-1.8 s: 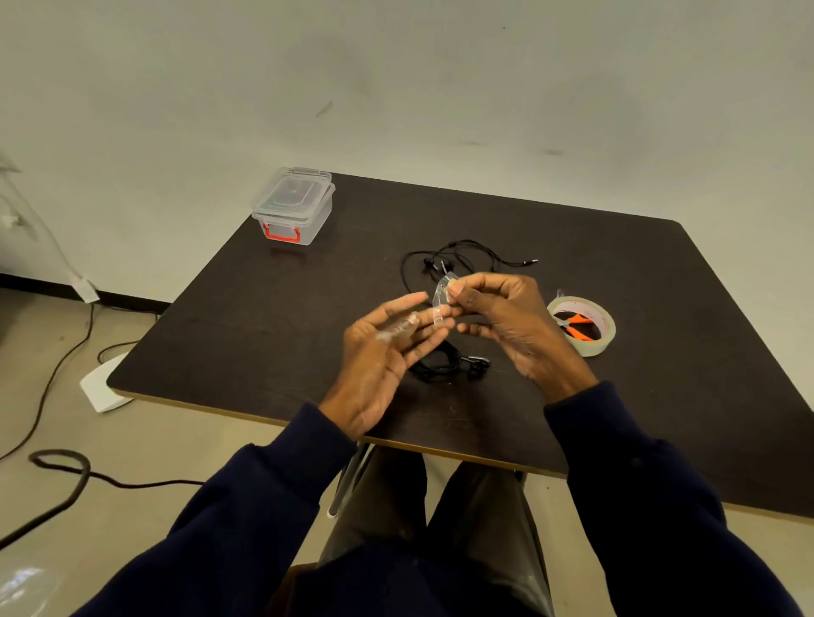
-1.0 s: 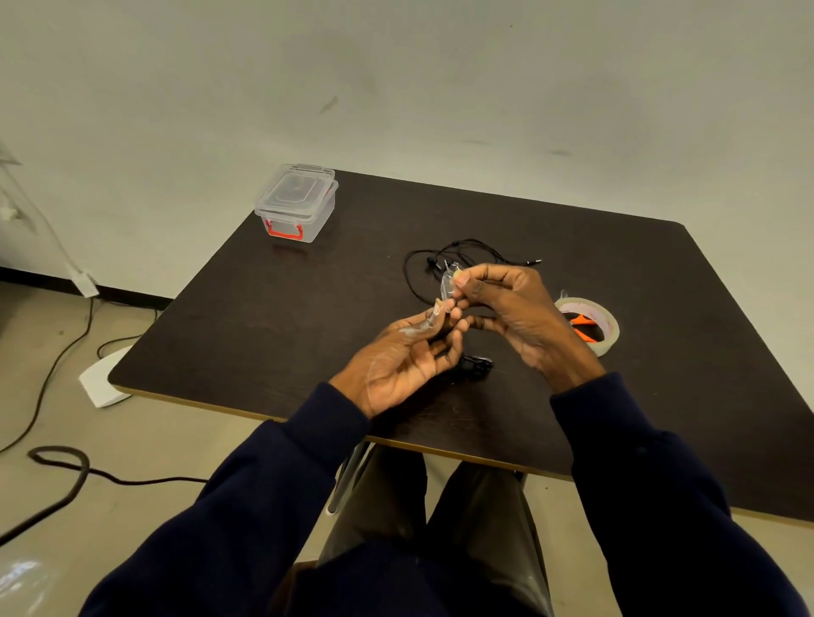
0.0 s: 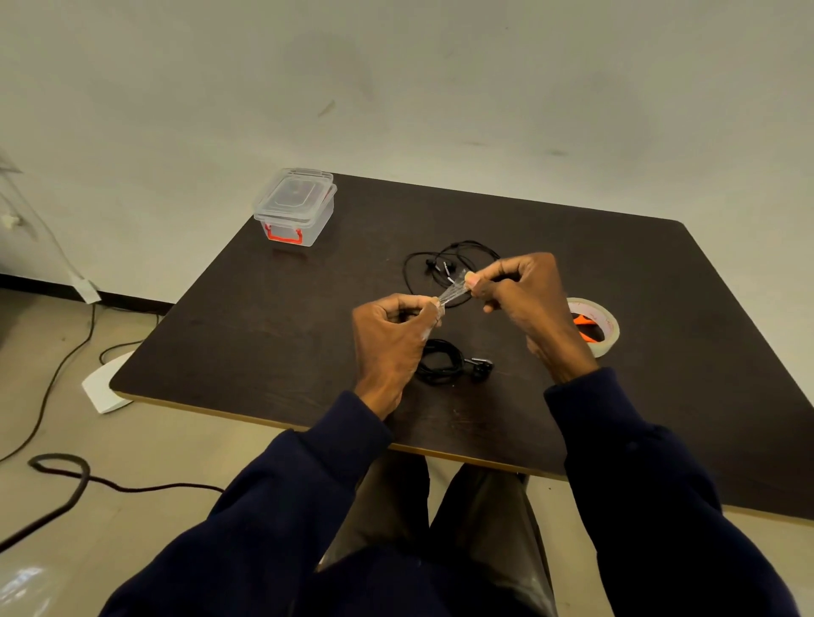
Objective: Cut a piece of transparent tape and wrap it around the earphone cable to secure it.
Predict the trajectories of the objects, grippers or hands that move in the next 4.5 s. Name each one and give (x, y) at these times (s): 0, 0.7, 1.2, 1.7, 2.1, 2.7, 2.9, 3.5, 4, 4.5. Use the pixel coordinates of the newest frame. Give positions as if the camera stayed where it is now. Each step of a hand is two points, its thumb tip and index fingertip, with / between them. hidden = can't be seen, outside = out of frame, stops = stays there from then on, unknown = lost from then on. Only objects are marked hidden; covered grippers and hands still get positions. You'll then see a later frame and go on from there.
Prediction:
strip of clear tape: (453, 291) (453, 295) (458, 309) (461, 302) (467, 302) (462, 320) (462, 326) (448, 340) stops
strip of clear tape: (430, 314) (425, 322) (431, 337) (431, 331) (402, 330) (410, 341) (413, 344) (420, 354) hidden hidden
left hand: (434, 306)/(435, 301) (441, 316)/(444, 308) (445, 329)/(446, 326) (445, 322)/(443, 309) (410, 321)/(408, 312) (437, 348)/(431, 333) (437, 343)/(435, 339) (428, 356)/(442, 342) (440, 359)/(436, 335) (447, 353)/(435, 317)
right hand: (470, 284)/(469, 285) (468, 281)/(468, 288) (471, 297)/(474, 301) (476, 288)/(480, 290) (483, 288)/(486, 292) (471, 316)/(478, 311) (468, 324)/(476, 315) (456, 340)/(461, 328) (451, 339)/(453, 325) (451, 325)/(456, 330)

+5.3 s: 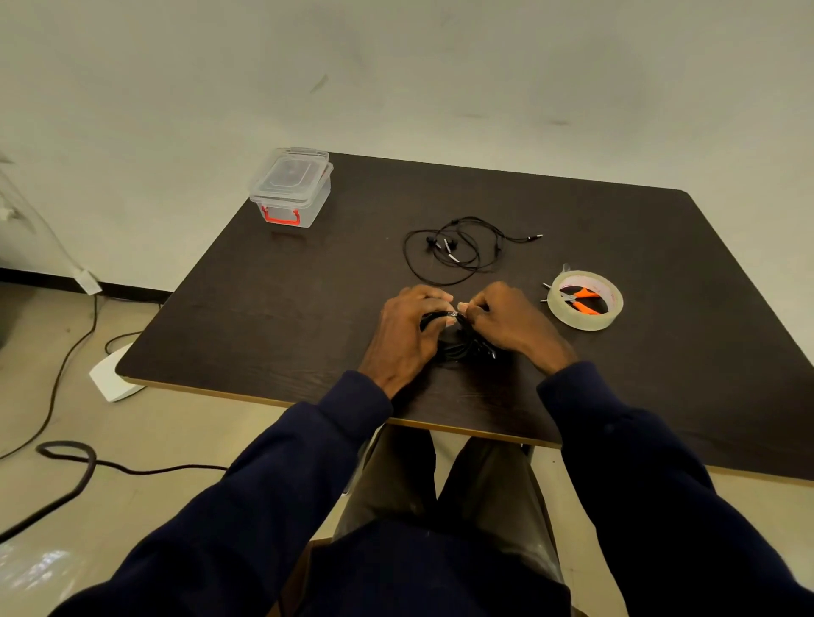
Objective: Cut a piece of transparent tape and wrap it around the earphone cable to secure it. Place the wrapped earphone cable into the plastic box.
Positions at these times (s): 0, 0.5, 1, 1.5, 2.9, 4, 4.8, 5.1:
strip of clear tape: (454, 312) (454, 300) (453, 307) (453, 313) (460, 314) (451, 308) (433, 276) (409, 234)
strip of clear tape: hidden hidden hidden (435, 309) hidden hidden (394, 288) (340, 255)
black wired earphones: (459, 338) (456, 325) (449, 326) (442, 327) (451, 337) (445, 330) (428, 293) (393, 249)
left hand: (449, 318)/(453, 305) (452, 304)/(454, 293) (448, 314)/(448, 303) (443, 310)/(449, 305) (454, 316)/(458, 311) (444, 311)/(445, 299) (401, 282)/(406, 272) (346, 244)/(347, 244)
right hand: (466, 306)/(473, 332) (460, 297)/(463, 283) (449, 321)/(463, 278) (449, 325)/(466, 292) (466, 303)/(473, 297) (456, 316)/(454, 299) (437, 280)/(435, 276) (413, 238)/(415, 233)

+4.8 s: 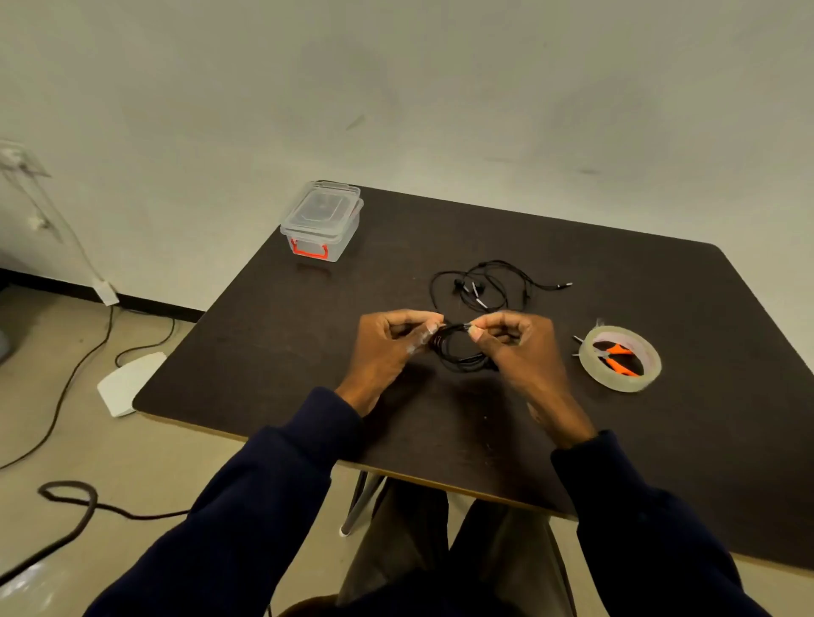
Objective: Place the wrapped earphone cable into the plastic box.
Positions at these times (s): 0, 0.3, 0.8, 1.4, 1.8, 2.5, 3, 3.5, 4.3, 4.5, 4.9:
strip of clear tape: (467, 327) (443, 281) (419, 246) (468, 285) (534, 322) (574, 328) (602, 288) hidden hidden hidden hidden
strip of clear tape: (425, 336) (370, 296) hidden hidden hidden hidden hidden hidden hidden hidden hidden
black wired earphones: (463, 347) (408, 278) (369, 218) (442, 277) (547, 362) (596, 364) (613, 319) (457, 368) (435, 373) stops
clear plastic box with red latches: (322, 234) (322, 234) (322, 234) (361, 295) (422, 361) (487, 385) (471, 372) stops
clear plastic lid: (322, 209) (322, 209) (322, 209) (362, 277) (424, 349) (500, 368) (452, 307) (409, 295) (415, 297) stops
left hand: (432, 330)/(437, 319) (376, 286)/(378, 286) (352, 247)/(300, 205) (347, 327)/(337, 286) (396, 397)/(391, 343) (463, 394)/(474, 351) (411, 326)/(418, 306) (378, 316)/(384, 299) stops
right hand: (470, 331)/(469, 327) (447, 285)/(449, 280) (422, 250)/(424, 245) (473, 291)/(474, 283) (541, 332)/(543, 319) (583, 337)/(583, 326) (608, 299)/(610, 288) (468, 347)/(464, 346) (445, 349)/(448, 350) (439, 345)/(453, 341) (460, 369)/(463, 350)

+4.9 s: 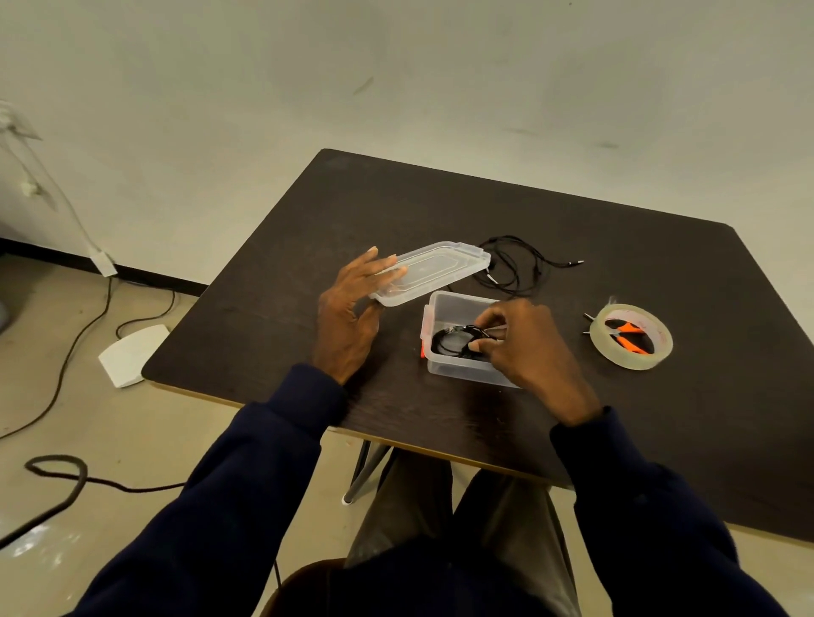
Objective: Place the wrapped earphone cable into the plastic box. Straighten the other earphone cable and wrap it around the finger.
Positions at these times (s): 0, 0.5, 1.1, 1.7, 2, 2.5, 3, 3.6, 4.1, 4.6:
black wired earphones: (457, 342) (455, 343) (455, 343) (455, 343) (377, 321) (370, 279) (365, 263) stops
black wired earphones: (511, 261) (511, 261) (511, 261) (511, 261) (511, 261) (511, 261) (511, 261) (511, 261) (534, 282) (528, 281)
clear plastic box with red latches: (478, 342) (478, 342) (478, 342) (453, 336) (405, 322) (384, 281) (375, 260) stops
clear plastic lid: (430, 272) (452, 295) (440, 284) (366, 276) (397, 269) (392, 242) (397, 228) stops
left hand: (389, 290)/(394, 265) (414, 313)/(422, 286) (398, 291)/(402, 283) (324, 276)/(327, 263) (344, 270)/(342, 251) (344, 259)/(348, 246) (328, 253)/(319, 234) (370, 285)/(312, 234) (512, 308)/(518, 276) (512, 280)/(516, 271)
right hand: (471, 343)/(474, 325) (534, 279)/(519, 282) (507, 286)/(508, 281) (499, 322)/(502, 290) (445, 310)/(461, 291) (426, 263)/(436, 260) (505, 276)/(501, 263) (532, 307)/(532, 293) (544, 310)/(539, 303) (553, 291)/(555, 272)

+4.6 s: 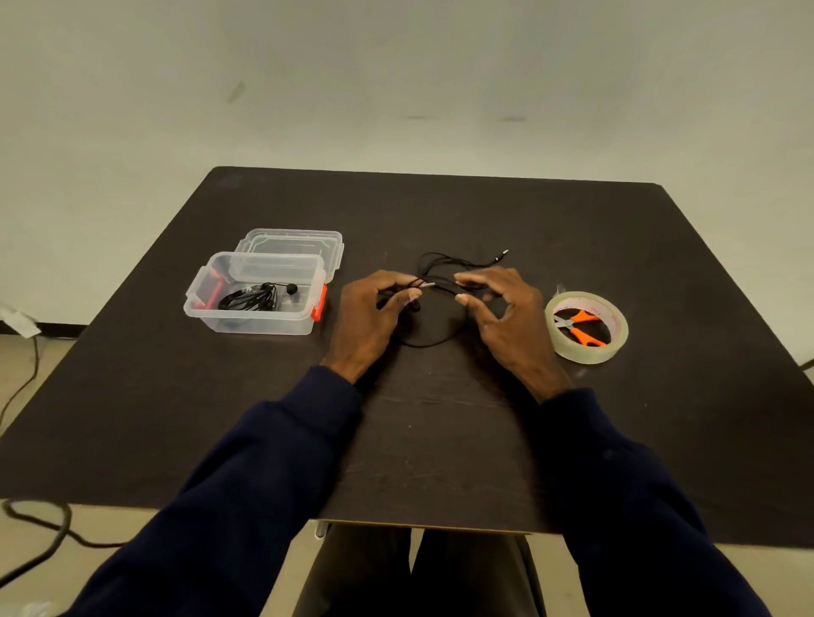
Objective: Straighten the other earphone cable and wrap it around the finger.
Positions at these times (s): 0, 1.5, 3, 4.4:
black wired earphones: (436, 289) (445, 294) (448, 318) (435, 331)
left hand: (415, 292)/(419, 280) (419, 281)/(431, 270) (412, 336)/(419, 312) (355, 228)/(369, 254)
right hand: (461, 298)/(459, 276) (477, 279)/(476, 263) (495, 284)/(495, 289) (371, 237)/(368, 225)

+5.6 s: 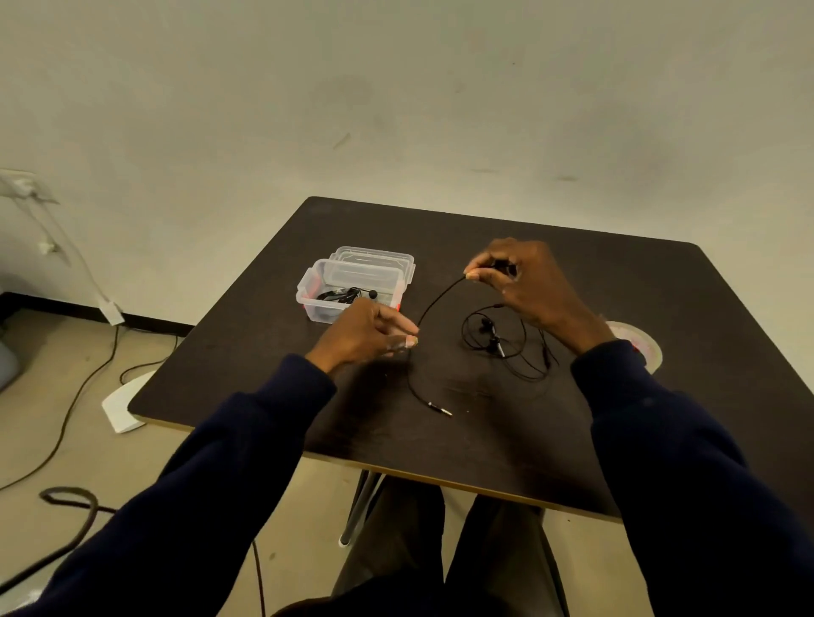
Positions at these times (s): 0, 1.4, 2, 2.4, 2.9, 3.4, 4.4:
strip of clear tape: hidden (410, 269) (443, 276) (467, 281) (438, 266) (411, 252) hidden
black wired earphones: (483, 324) (520, 323) (522, 328) (496, 333) (483, 328) (464, 316) (468, 314)
left hand: (411, 344)/(415, 333) (415, 258)/(425, 266) (437, 249)/(448, 266) (478, 275)/(489, 253) (426, 277)/(430, 259) (415, 245)/(425, 259) (443, 289)/(445, 280)
right hand: (471, 278)/(468, 276) (535, 252)/(532, 257) (504, 284)/(510, 287) (489, 267)/(489, 272) (499, 283)/(495, 281) (505, 290)/(502, 295) (514, 294)/(519, 291)

